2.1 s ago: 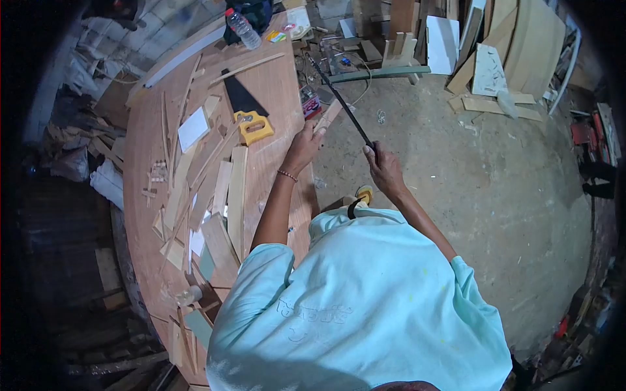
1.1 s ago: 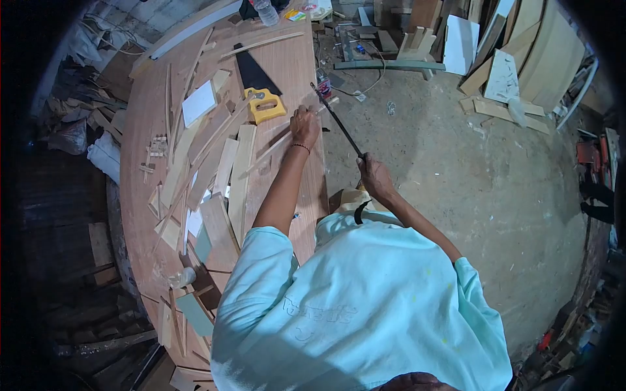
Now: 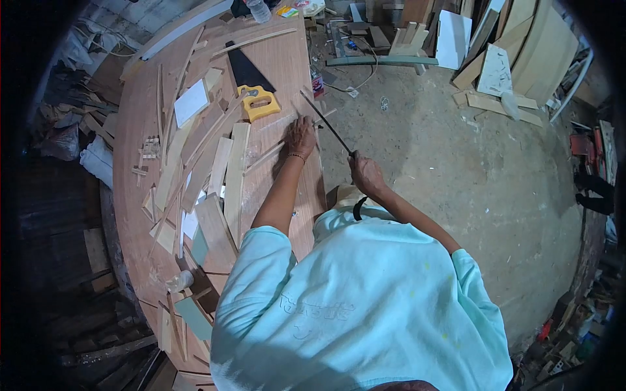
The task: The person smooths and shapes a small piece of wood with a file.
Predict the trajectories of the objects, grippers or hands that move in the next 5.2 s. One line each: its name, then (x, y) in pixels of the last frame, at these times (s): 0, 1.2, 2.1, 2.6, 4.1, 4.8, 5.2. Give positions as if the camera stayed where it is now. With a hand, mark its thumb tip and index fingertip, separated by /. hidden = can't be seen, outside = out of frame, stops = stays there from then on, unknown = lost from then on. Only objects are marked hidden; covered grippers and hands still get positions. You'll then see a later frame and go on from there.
long dark metal file: (328, 124) (324, 123) (312, 123) (310, 122) (323, 98) (336, 49) (359, 97)
thin wooden strip: (291, 140) (289, 142) (281, 142) (281, 144) (298, 114) (287, 102) (296, 102)
left hand: (312, 127)/(309, 120) (308, 125)/(305, 119) (302, 127)/(298, 123) (301, 126)/(298, 122) (314, 100)/(314, 102) (315, 73)/(308, 73) (311, 114)/(308, 111)
right hand: (350, 160)/(357, 160) (347, 156)/(352, 157) (336, 155)/(343, 155) (336, 151)/(340, 154) (351, 140)/(356, 140) (369, 120)/(371, 117) (365, 132)/(371, 133)

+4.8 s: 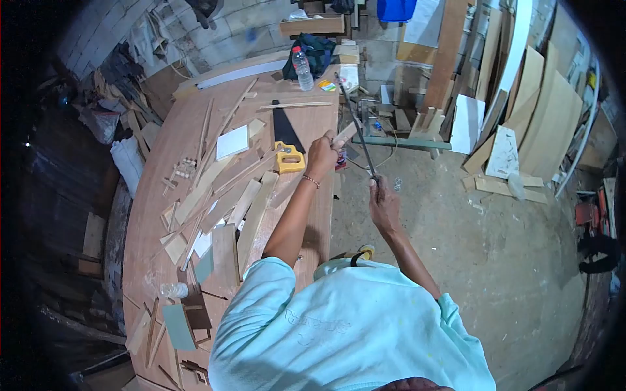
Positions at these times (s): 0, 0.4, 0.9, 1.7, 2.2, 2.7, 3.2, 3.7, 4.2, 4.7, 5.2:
long dark metal file: (357, 125) (370, 166) (361, 188) (354, 184) (349, 189) (347, 190) (347, 192) (342, 182) (345, 188) (345, 185) (343, 183)
thin wooden strip: (315, 160) (321, 164) (311, 198) stops
left hand: (339, 141)/(334, 141) (331, 176)/(329, 174) (338, 190)/(338, 188) (336, 184)/(330, 181) stops
right hand: (373, 182)/(375, 181) (370, 195)/(375, 196) (368, 211)/(372, 217) (363, 209)/(367, 212) (360, 219)/(363, 219) (356, 220)/(359, 222) (355, 220)/(359, 223) (344, 204)/(346, 205) (353, 216)/(355, 219) (349, 212)/(349, 213) (346, 204)/(347, 205)

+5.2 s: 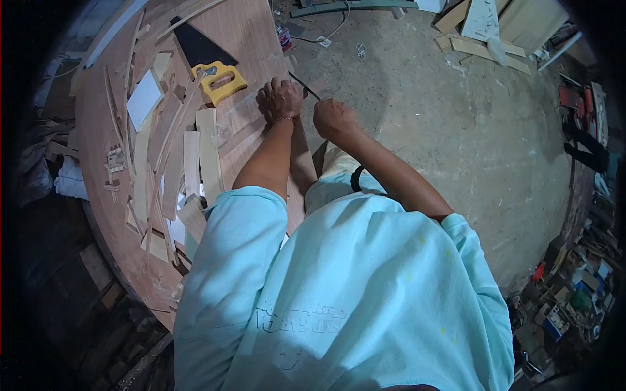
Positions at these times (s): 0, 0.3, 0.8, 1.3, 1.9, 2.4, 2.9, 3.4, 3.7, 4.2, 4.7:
long dark metal file: (306, 88) (305, 87) (315, 92) (302, 82) (301, 76) (298, 62) stops
thin wooden strip: (267, 120) (268, 117) (270, 115) (270, 117) (262, 117) (267, 112) (266, 111) stops
right hand: (321, 117)/(322, 116) (320, 115)/(322, 117) (333, 118)/(338, 117) (311, 106)/(312, 107) (312, 98)/(315, 96) (312, 84)/(317, 87) (314, 85)/(317, 84) (312, 84)/(318, 85) (313, 86)/(318, 88) (317, 87)/(321, 90) (312, 82)/(316, 85)

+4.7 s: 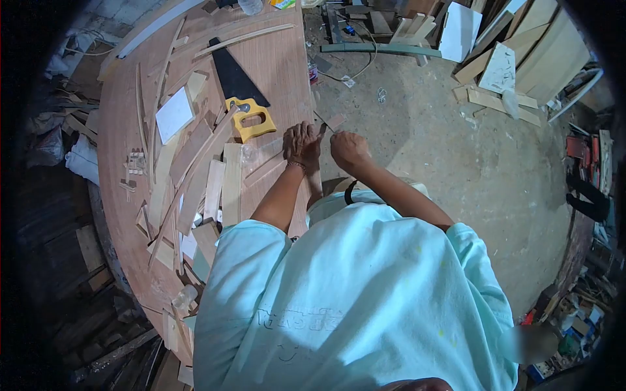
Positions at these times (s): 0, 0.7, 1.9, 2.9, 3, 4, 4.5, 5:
long dark metal file: (325, 122) (327, 125) (328, 126) (322, 120) (326, 126) (335, 127) (339, 128) (321, 112)
thin wooden strip: (291, 153) (290, 153) (289, 155) (290, 153) (289, 155) (296, 153) (300, 146) (291, 137)
left hand: (322, 134)/(312, 129) (323, 134)/(311, 130) (322, 134)/(309, 128) (322, 136)/(310, 130) (322, 137)/(311, 130) (325, 133)/(318, 125) (324, 130)/(318, 123) (314, 121)/(309, 115)
right hand: (336, 142)/(339, 144) (342, 148)/(344, 149) (343, 147)/(345, 149) (332, 136)/(333, 139) (338, 143)/(340, 145) (357, 154)/(359, 153) (354, 155)/(356, 160) (349, 148)/(353, 150)

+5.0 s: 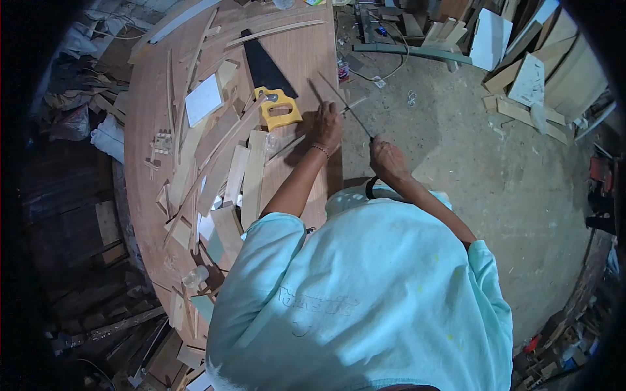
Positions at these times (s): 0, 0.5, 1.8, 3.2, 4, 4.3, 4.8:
long dark metal file: (347, 107) (329, 99) (311, 84) (319, 91) (301, 67) (322, 82) (319, 81)
thin wooden strip: (316, 129) (303, 129) stops
left hand: (340, 116)/(336, 109) (326, 111)/(321, 107) (325, 106)/(320, 106) (325, 109)/(320, 106) (333, 112)/(328, 105) (329, 114)/(317, 103) (322, 114)/(314, 105)
right hand: (373, 145)/(377, 147) (356, 132)/(361, 135) (343, 106)/(348, 119) (347, 121)/(349, 122) (328, 98)/(328, 99) (345, 114)/(351, 116) (342, 110)/(347, 109)

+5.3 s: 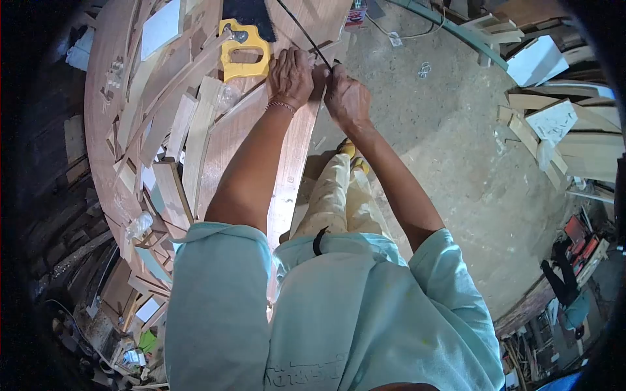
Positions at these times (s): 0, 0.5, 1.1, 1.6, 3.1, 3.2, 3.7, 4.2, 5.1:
long dark metal file: (303, 31) (295, 26) (297, 23) (312, 53) (293, 21) (292, 21) (306, 35) (319, 23) (291, 18)
right hand: (327, 76)/(336, 78) (326, 76)/(335, 79) (325, 83)/(330, 81) (337, 106)/(345, 111) (320, 74)/(334, 78) (320, 73)/(333, 78) (328, 96)/(336, 98) (341, 98)/(349, 101) (319, 71)/(331, 75)

